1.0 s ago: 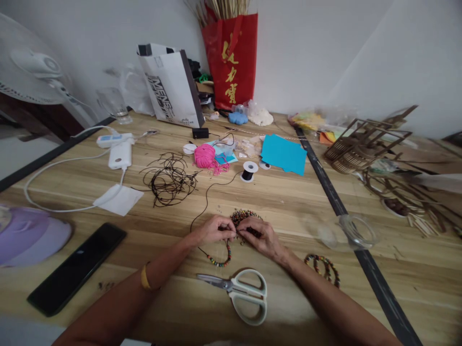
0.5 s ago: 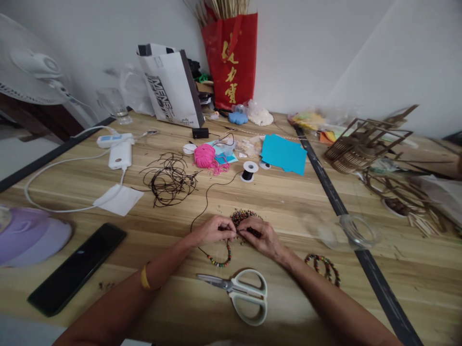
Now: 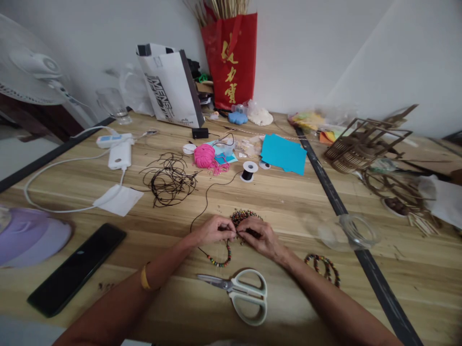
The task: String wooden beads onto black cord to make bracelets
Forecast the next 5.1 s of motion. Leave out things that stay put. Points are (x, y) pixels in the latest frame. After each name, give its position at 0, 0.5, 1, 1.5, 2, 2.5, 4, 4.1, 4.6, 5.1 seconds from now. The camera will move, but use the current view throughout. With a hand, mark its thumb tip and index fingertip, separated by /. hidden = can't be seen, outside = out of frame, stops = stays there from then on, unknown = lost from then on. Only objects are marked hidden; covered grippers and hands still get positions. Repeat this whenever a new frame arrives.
right hand: (239, 234)/(236, 234) (238, 236)/(238, 236) (238, 237)/(239, 239) (240, 236)/(239, 237) (247, 222)/(245, 225) (246, 232)/(243, 235) (240, 232)/(238, 233) stops

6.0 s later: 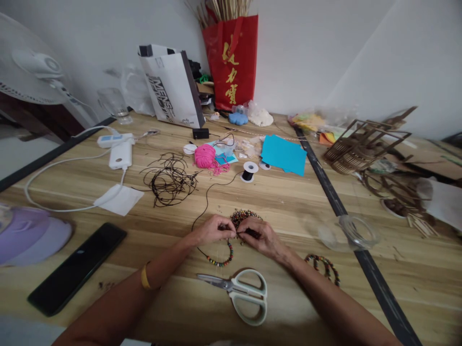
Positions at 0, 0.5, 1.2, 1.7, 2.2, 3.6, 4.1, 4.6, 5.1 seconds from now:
right hand: (239, 234)/(237, 236) (238, 235)/(237, 236) (239, 235)/(236, 236) (238, 236)/(237, 237) (237, 237)/(238, 237) (237, 240)/(238, 240) (239, 237)/(237, 238) (241, 232)/(238, 233) (250, 223)/(249, 227)

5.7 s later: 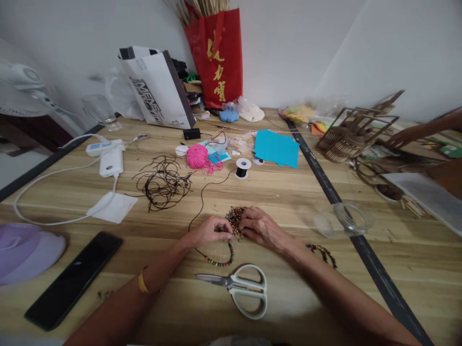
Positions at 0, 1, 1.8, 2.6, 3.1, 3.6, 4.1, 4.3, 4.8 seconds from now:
right hand: (240, 229)/(241, 234) (236, 232)/(237, 233) (236, 230)/(235, 231) (235, 231)/(234, 233) (235, 230)/(233, 232) (234, 231)/(233, 233) (234, 233)/(233, 235) stops

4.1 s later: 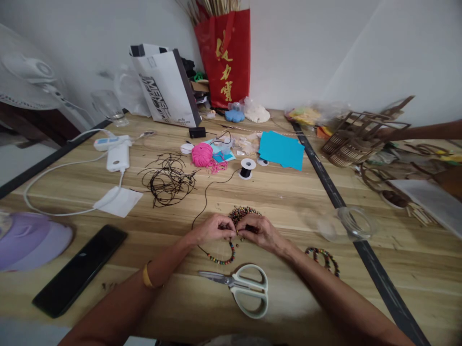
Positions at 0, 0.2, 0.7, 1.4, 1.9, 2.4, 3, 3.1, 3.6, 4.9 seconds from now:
right hand: (237, 232)/(237, 234) (237, 233)/(238, 234) (236, 235)/(237, 236) (238, 232)/(239, 234) (244, 223)/(244, 226) (237, 246)/(237, 246) (243, 233)/(245, 237) (244, 233)/(245, 236) (253, 217)/(251, 218) (244, 223)/(243, 225)

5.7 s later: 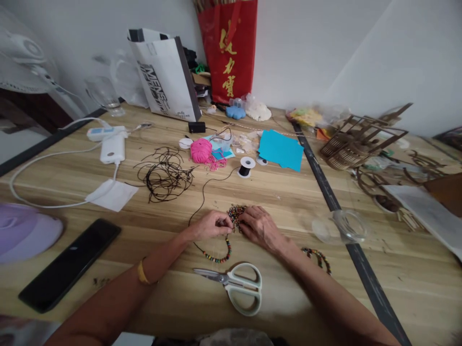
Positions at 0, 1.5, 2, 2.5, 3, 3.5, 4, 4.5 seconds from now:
right hand: (240, 223)/(241, 224) (237, 229)/(234, 229) (236, 231)/(232, 230) stops

